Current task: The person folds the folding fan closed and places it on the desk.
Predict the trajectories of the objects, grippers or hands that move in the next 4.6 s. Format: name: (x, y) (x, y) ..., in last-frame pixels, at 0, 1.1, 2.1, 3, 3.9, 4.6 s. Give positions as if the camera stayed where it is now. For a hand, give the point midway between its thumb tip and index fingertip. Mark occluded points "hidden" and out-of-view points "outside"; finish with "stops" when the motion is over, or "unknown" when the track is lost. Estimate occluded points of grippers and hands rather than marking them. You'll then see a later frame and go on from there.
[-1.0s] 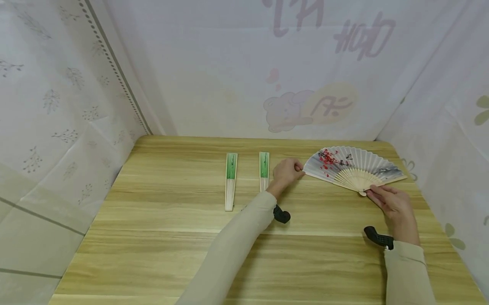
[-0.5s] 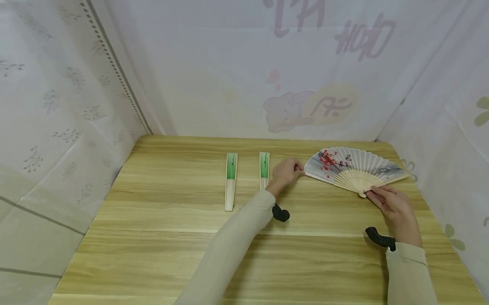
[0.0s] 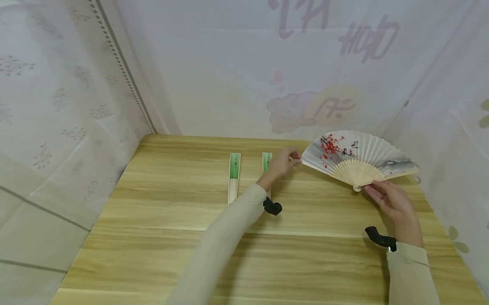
white folding fan with red blossoms: (357, 158) (312, 149) (280, 147) (282, 148) (283, 150) (283, 153)
left hand: (296, 161) (246, 155) (213, 160) (213, 160) (218, 155) (220, 152)
right hand: (371, 183) (326, 177) (295, 175) stops

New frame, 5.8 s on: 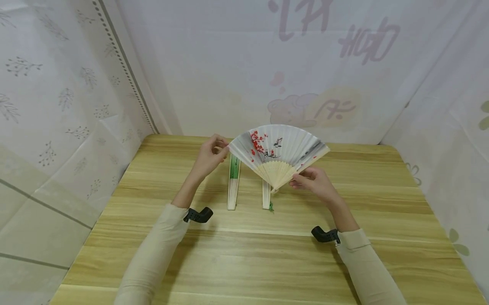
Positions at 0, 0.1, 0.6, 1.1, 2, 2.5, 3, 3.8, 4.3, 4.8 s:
white folding fan with red blossoms: (277, 157) (278, 157) (278, 158) (278, 159) (278, 161) (277, 162) (277, 163) stops
left hand: (222, 146) (223, 146) (226, 144) (229, 143) (229, 145) (231, 144) (234, 143) (238, 143) stops
right hand: (287, 175) (287, 175) (286, 177) (286, 178) (285, 179) (284, 179) (283, 180) (280, 181) stops

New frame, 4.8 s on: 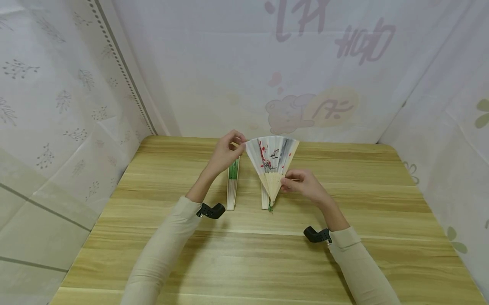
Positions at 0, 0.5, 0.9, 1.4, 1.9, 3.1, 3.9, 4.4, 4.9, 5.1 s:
left hand: (239, 143) (241, 143) (244, 143) (246, 143) (250, 141) (256, 139) (256, 140) stops

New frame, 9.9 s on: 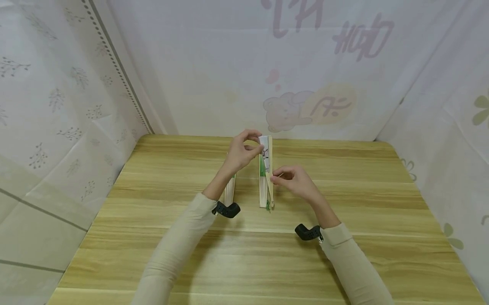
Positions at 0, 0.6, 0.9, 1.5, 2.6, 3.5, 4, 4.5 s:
white folding fan with red blossoms: (267, 169) (267, 168) (268, 168) (268, 168) (265, 168) (270, 168) (277, 169) (285, 176)
left hand: (256, 141) (257, 139) (257, 140) (256, 139) (255, 139) (261, 152) (269, 169) (278, 180)
right hand: (265, 179) (265, 177) (265, 178) (265, 177) (262, 176) (266, 173) (273, 173) (282, 181)

